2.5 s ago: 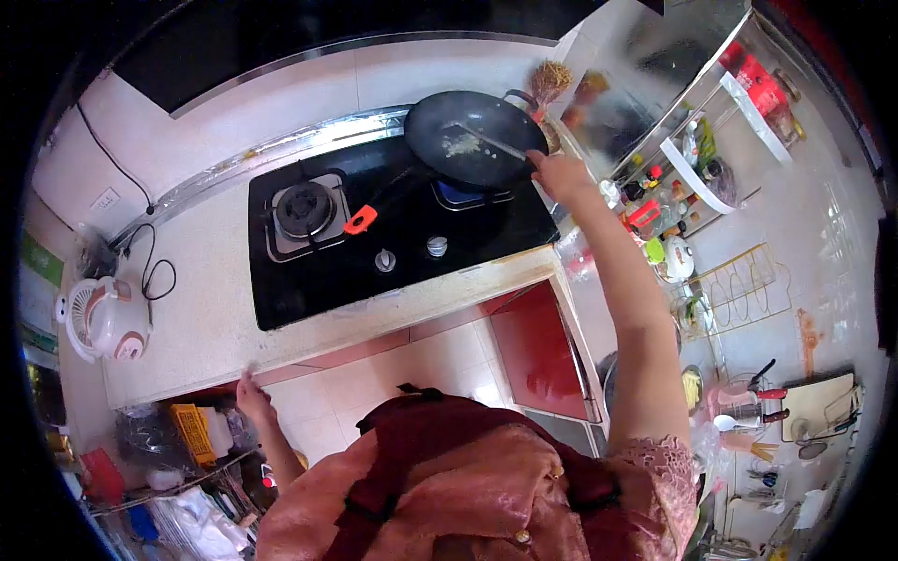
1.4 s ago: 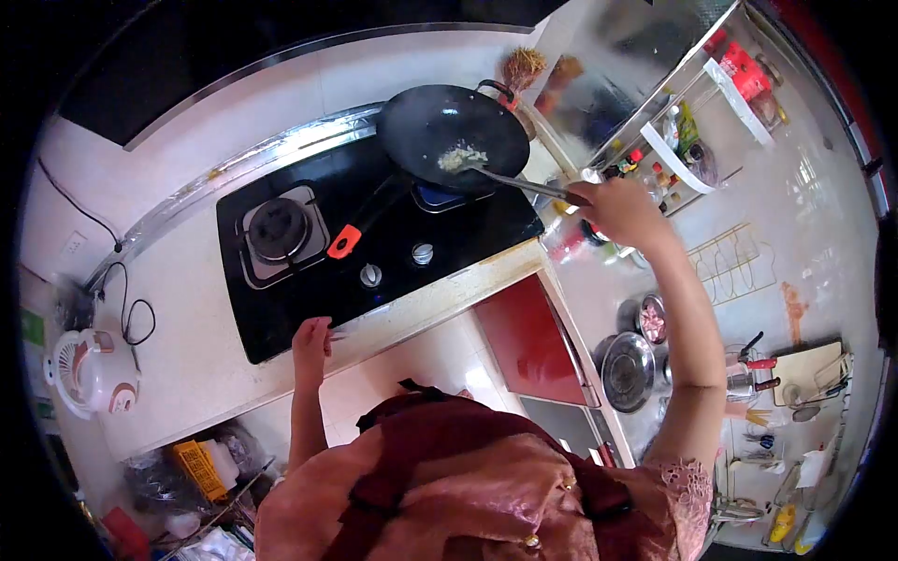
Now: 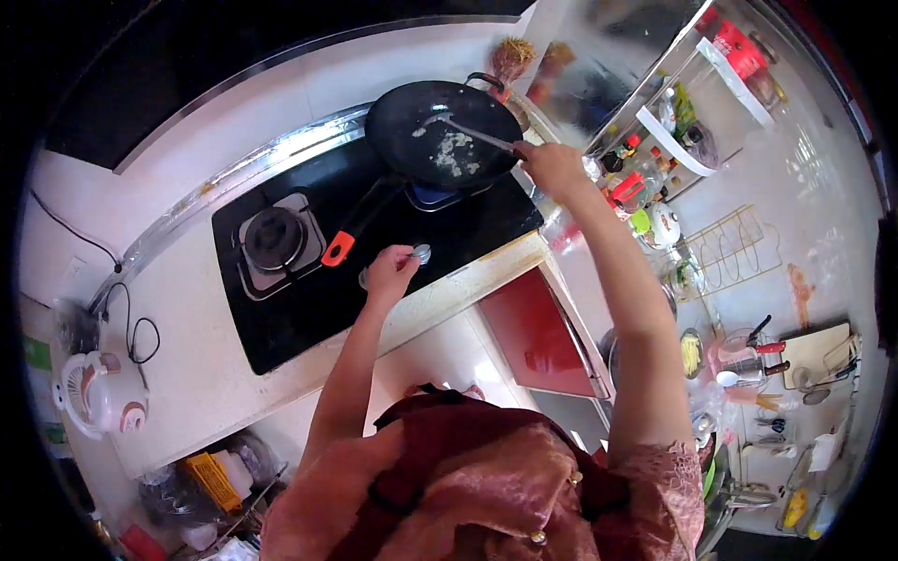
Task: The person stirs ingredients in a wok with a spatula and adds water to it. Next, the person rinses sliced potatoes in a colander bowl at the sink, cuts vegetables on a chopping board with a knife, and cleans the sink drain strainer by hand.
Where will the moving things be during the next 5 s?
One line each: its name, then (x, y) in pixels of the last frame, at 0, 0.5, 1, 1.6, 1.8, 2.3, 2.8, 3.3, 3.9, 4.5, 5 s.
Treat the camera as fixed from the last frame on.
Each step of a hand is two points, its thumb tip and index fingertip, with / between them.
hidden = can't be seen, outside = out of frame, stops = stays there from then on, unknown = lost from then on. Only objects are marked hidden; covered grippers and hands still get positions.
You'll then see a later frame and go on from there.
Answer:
long metal spatula: (480, 136) (522, 162) (540, 172) (515, 140) (511, 157) (534, 171) (521, 146) (517, 125) (537, 148) (520, 147) (555, 149)
left hand: (415, 259)/(408, 252) (425, 259)/(416, 248) (428, 252)/(419, 243) (424, 252)/(414, 240) (420, 258)/(410, 243) (416, 264)/(404, 247) (433, 251)/(421, 242) stops
right hand: (527, 165)/(525, 154) (584, 188)/(573, 177) (598, 202)/(590, 183) (570, 171)/(564, 160) (562, 182)/(559, 170) (599, 197)/(587, 179) (572, 166)/(564, 157) (566, 147)/(559, 138) (598, 175)/(588, 157) (583, 180)/(573, 161) (625, 179)/(612, 157)

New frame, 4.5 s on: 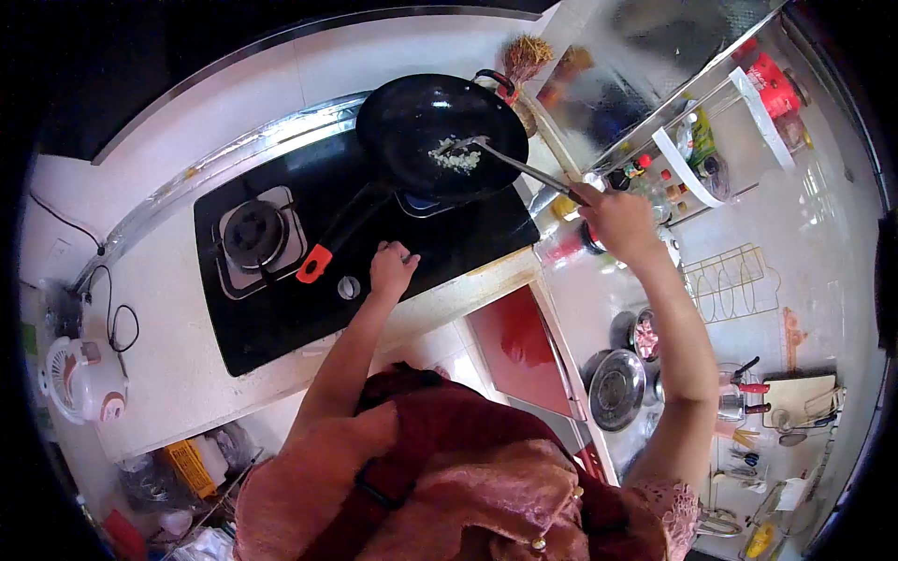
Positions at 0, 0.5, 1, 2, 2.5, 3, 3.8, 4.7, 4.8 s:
black wok with orange-tipped handle: (441, 137) (441, 137) (441, 137) (442, 139) (447, 142) (464, 175) (638, 364) (677, 386) (675, 386)
long metal spatula: (525, 168) (564, 177) (566, 179) (507, 144) (510, 162) (527, 225) (676, 414) (672, 453) (669, 463)
left hand: (414, 259)/(404, 257) (415, 264)/(407, 257) (413, 266)/(407, 259) (308, 214)/(354, 227) (421, 242)/(445, 244) (422, 313)/(432, 307) (565, 516)/(566, 502) (608, 518)/(606, 507) (608, 515)/(606, 504)
right hand: (590, 215)/(582, 190) (637, 222)/(627, 195) (637, 226)/(630, 201) (560, 189)/(556, 168) (557, 214)/(554, 192) (539, 289)/(550, 266) (663, 459)/(677, 445) (661, 501)/(674, 488) (663, 509)/(675, 497)

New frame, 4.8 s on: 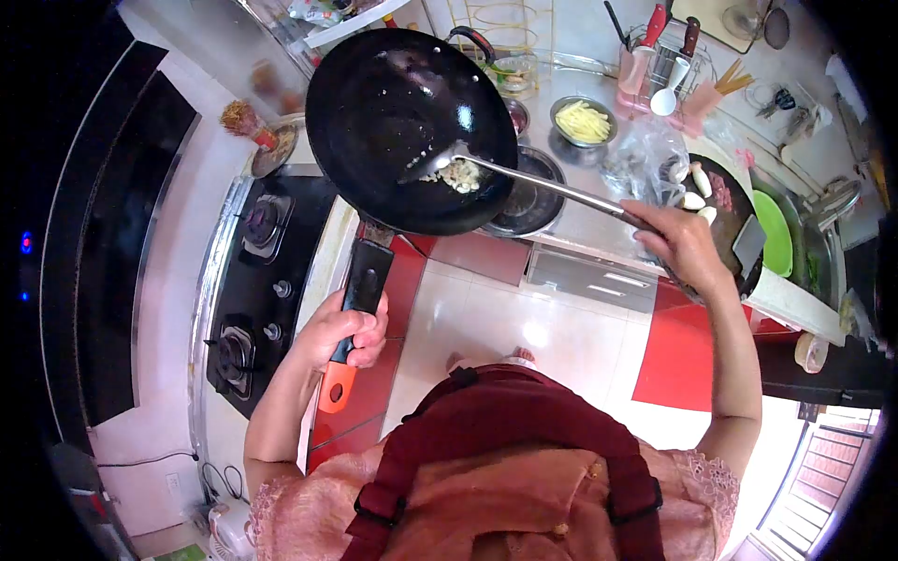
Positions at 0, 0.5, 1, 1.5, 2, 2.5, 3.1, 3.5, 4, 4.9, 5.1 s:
black wok with orange-tipped handle: (411, 133) (421, 146) (415, 147) (413, 145) (419, 139) (419, 129) (447, 105) (478, 100) (455, 107) (397, 141) (394, 143)
long metal spatula: (540, 182) (562, 187) (580, 164) (549, 144) (600, 143) (596, 227) (578, 239) (578, 248) (586, 248) (582, 157) (581, 146)
left hand: (372, 324)/(378, 312) (355, 315)/(370, 304) (362, 306)/(373, 296) (362, 297)/(371, 289) (357, 286)/(369, 279) (352, 277)/(365, 268) (380, 277)/(389, 260) (409, 280)/(414, 262) (388, 279)/(399, 266) (335, 278)/(351, 274) (333, 278)/(349, 271)
right hand: (642, 237)/(632, 205) (665, 229)/(652, 198) (686, 181)/(661, 151) (654, 167)/(632, 136) (699, 171)/(684, 142) (664, 293)/(656, 279) (625, 321)/(621, 305) (616, 331)/(611, 315) (630, 331)/(629, 314) (694, 188)/(677, 154) (695, 180)/(677, 146)

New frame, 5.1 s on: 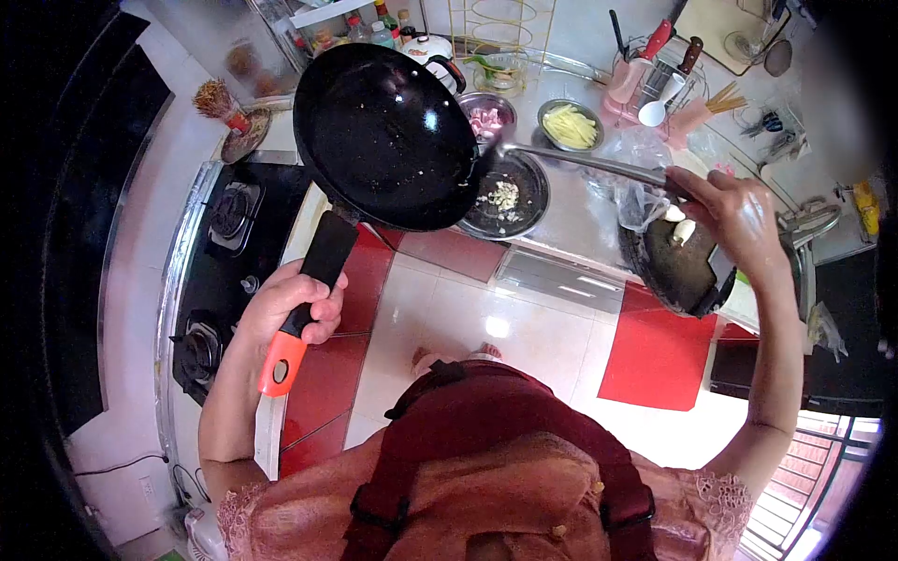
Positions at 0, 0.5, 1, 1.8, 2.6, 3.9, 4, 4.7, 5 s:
black wok with orange-tipped handle: (386, 139) (390, 148) (390, 152) (387, 157) (397, 136) (410, 107) (405, 115) (255, 205) (207, 205)
long metal spatula: (586, 161) (578, 164) (550, 164) (530, 165) (576, 254) (555, 252) (573, 249) (394, 156) (275, 173)
left hand: (322, 291)/(338, 283) (320, 302)/(340, 295) (320, 308)/(339, 298) (322, 310)/(344, 302) (357, 297)/(370, 287) (416, 304)/(408, 287) (358, 297)/(374, 284) (158, 327)/(176, 317) (150, 295)/(161, 289)
right hand: (696, 208)/(683, 173) (685, 195)/(670, 165) (646, 197)/(631, 170) (636, 199)/(621, 174) (642, 323)/(632, 314) (607, 339)/(597, 328) (618, 337)/(609, 324) (441, 256)/(440, 244) (288, 225)/(296, 212)

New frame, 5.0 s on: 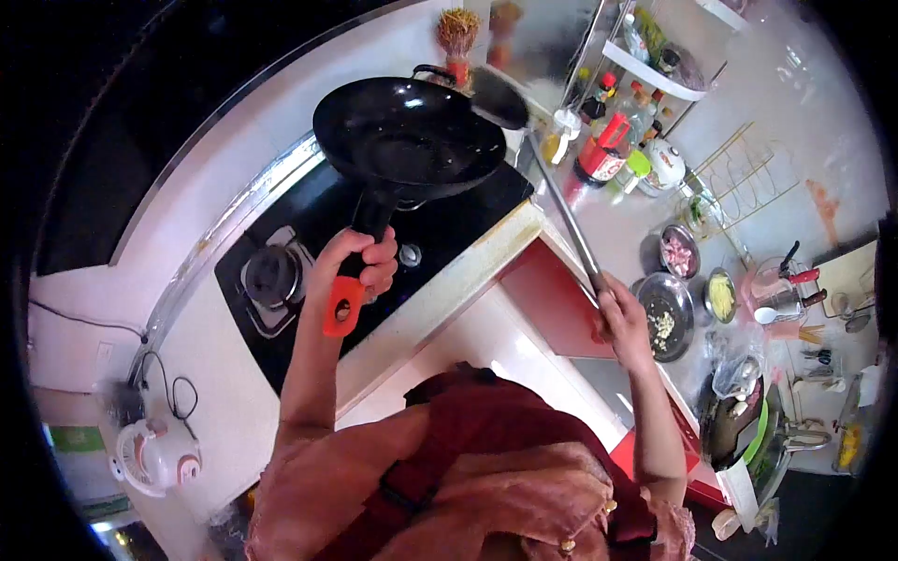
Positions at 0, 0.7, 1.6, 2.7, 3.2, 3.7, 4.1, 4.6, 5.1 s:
long metal spatula: (556, 196) (432, 156) (432, 156) hidden hidden hidden hidden hidden hidden
translucent plastic water scoop: hidden hidden hidden (716, 551) (758, 503) (769, 453) (767, 443) stops
right hand: (603, 296)/(598, 278) (507, 194)/(509, 184) unknown

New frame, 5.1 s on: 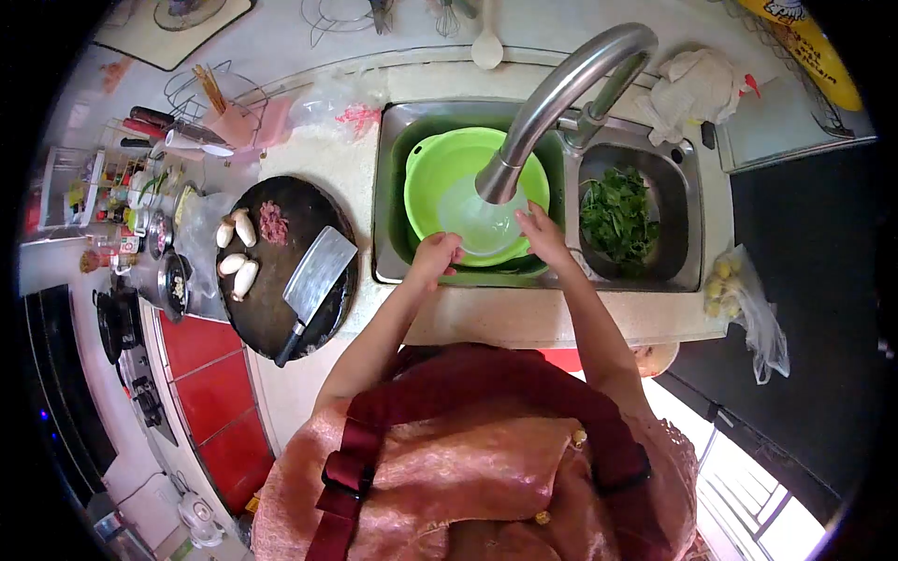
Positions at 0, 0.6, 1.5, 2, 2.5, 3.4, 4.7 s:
translucent plastic water scoop: (481, 217) (478, 224) (474, 222) (478, 222) (479, 220) (394, 236) (338, 259)
left hand: (458, 237)/(460, 245) (454, 239)/(445, 243) (447, 246)/(448, 248) (449, 244)/(450, 252) (449, 241)/(449, 251) (365, 279)/(373, 274) (313, 310)/(326, 302)
right hand: (515, 214)/(523, 204) (507, 232)/(516, 208) (526, 189)/(525, 192) (515, 142)/(511, 124) (514, 127)/(510, 114) (526, 244)/(518, 241) (489, 261)/(491, 248)

